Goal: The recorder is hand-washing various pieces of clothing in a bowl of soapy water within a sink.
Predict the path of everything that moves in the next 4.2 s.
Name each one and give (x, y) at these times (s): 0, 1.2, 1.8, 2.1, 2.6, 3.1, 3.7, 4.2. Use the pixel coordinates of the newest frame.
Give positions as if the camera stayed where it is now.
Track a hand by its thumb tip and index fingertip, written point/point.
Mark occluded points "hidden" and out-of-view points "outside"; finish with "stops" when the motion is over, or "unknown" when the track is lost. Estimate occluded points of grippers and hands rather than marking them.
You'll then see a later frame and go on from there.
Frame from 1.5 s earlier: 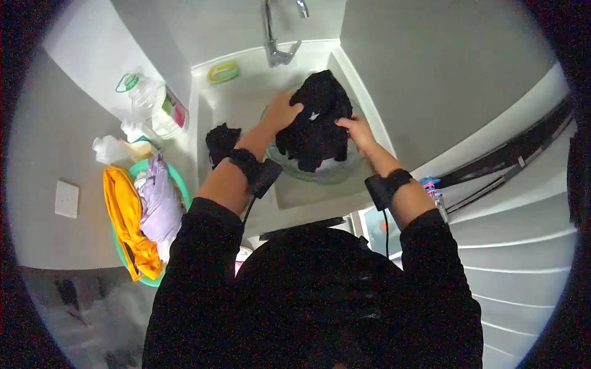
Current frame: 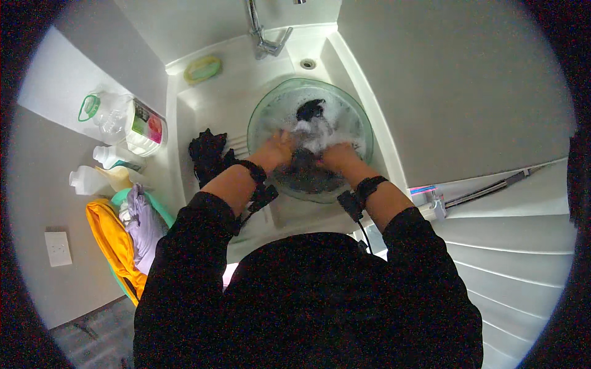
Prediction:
left hand: (286, 156)/(298, 137) (282, 95)/(277, 112) (310, 165)/(308, 153) (308, 180)/(313, 160) (297, 134)/(297, 130) (315, 124)/(308, 109) (297, 118)/(309, 108) (294, 140)/(284, 136)
right hand: (321, 172)/(321, 149) (320, 182)/(319, 164) (324, 178)/(318, 161) (334, 137)/(332, 137) (318, 152)/(320, 135) (329, 108)/(320, 94) (330, 136)/(338, 135) (355, 101)/(352, 97)

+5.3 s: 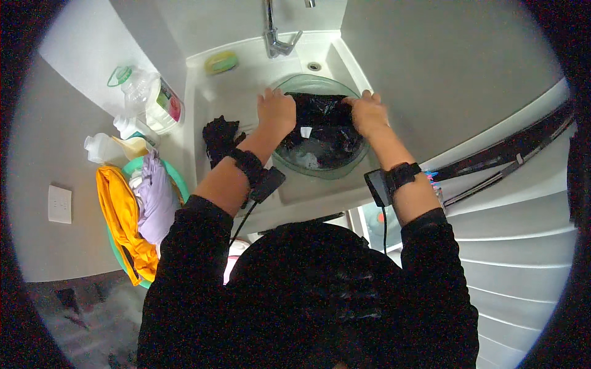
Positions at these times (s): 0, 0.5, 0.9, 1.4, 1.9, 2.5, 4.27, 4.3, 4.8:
black shirt with white label: (321, 125) (313, 127) (314, 131) (313, 131) (308, 132) (325, 112) (317, 124) (319, 123) (316, 128)
left hand: (285, 107)/(284, 106) (293, 139)/(303, 121) (294, 138)/(298, 124) (303, 141)/(307, 118) (288, 138)/(289, 126) (292, 67)/(302, 61) (288, 120)/(304, 103) (290, 125)/(306, 108) (294, 139)/(304, 124)
right hand: (356, 112)/(348, 100) (333, 143)/(326, 124) (330, 147)/(326, 132) (322, 156)/(320, 135) (326, 146)/(319, 134) (374, 76)/(359, 73) (345, 123)/(336, 103) (343, 127)/(335, 105) (334, 144)/(330, 122)

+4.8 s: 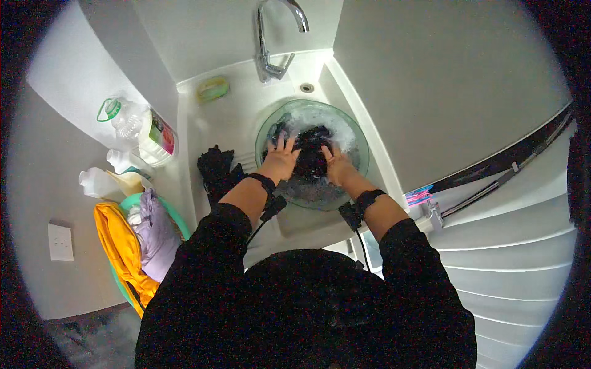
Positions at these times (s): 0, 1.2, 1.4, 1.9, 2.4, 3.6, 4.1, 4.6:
black shirt with white label: (310, 153) (312, 157) (308, 141) (323, 81) (327, 65) (306, 153) (309, 159) (305, 163)
left hand: (289, 166)/(298, 149) (281, 128)/(293, 129) (277, 95)/(286, 100) outside outside (287, 158)/(294, 144) (292, 164)/(298, 149) (285, 159)/(288, 152)
right hand: (329, 169)/(324, 146) (346, 146)/(335, 137) (356, 112)/(339, 102) outside outside (325, 164)/(324, 143) (322, 173)/(318, 156) (323, 168)/(322, 151)

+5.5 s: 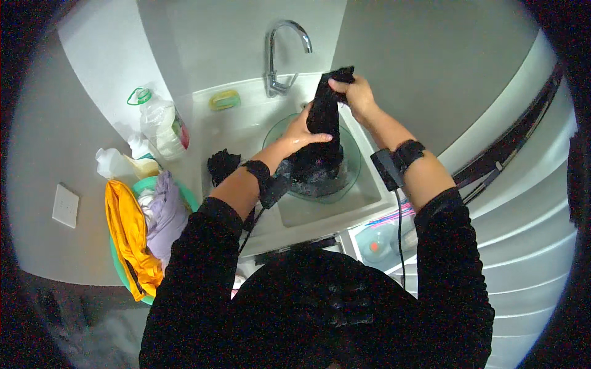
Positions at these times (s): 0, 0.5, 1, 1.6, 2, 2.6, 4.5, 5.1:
black shirt with white label: (322, 129) (332, 106) (339, 117) (320, 122) (316, 156) (305, 163) (305, 157) (315, 139)
left hand: (332, 139)/(320, 105) (344, 151)/(323, 120) (314, 144)/(305, 141) (327, 108)/(329, 99) (311, 157)/(307, 144) (288, 171)/(289, 149) (304, 148)/(303, 127) (329, 115)/(343, 81)
right hand: (329, 82)/(331, 78) (345, 38)/(343, 37) (391, 74)/(392, 73) (347, 125)/(352, 126) (338, 157)/(345, 142) (305, 176)/(309, 149) (337, 140)/(330, 134) (324, 137)/(324, 93)

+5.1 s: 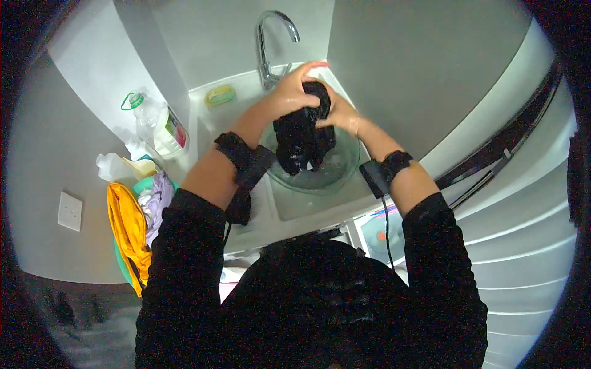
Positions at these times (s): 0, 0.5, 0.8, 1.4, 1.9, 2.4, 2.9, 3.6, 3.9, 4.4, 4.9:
black shirt with white label: (304, 129) (309, 148) (308, 160) (304, 161) (294, 158) (308, 156) (308, 132) (302, 133) (304, 133) (307, 155) (309, 155)
left hand: (315, 103)/(328, 67) (299, 143)/(304, 114) (298, 170)/(294, 141) (288, 165)/(290, 155) (283, 166)/(283, 160) (299, 171)/(302, 146) (321, 147)/(305, 107) (311, 132)/(316, 123) (317, 131)/(324, 133) (320, 137)/(317, 137) (324, 139)/(313, 135)
right hand: (313, 127)/(311, 81) (322, 141)/(320, 125) (325, 164)/(321, 142) (320, 167)/(314, 147) (307, 162)/(304, 148) (315, 152)/(316, 136) (301, 102)/(302, 97) (317, 92)/(311, 86) (312, 91)/(295, 87) (297, 111)/(302, 109) (298, 111)/(304, 106)

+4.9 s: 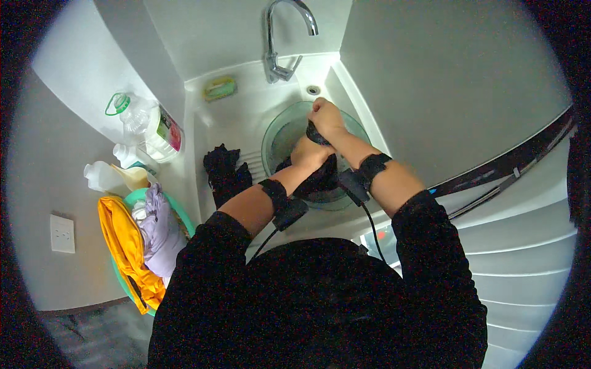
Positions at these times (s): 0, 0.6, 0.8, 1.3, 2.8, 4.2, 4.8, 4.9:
black shirt with white label: (319, 164) (309, 123) (313, 128) (322, 114) (318, 111) (213, 190) stops
left hand: (336, 148)/(324, 141) (327, 115)/(314, 107) (327, 119)/(314, 118) (333, 147)/(314, 106) (332, 139)/(315, 125) (231, 166)/(220, 143) (277, 166)/(261, 147) (272, 165)/(257, 149)
right hand: (309, 114)/(315, 108) (300, 154)/(301, 132) (299, 152)/(301, 134) (307, 127)/(311, 120) (325, 138)/(313, 137) (328, 153)/(329, 148) (360, 170)/(366, 166) (365, 168)/(371, 163)

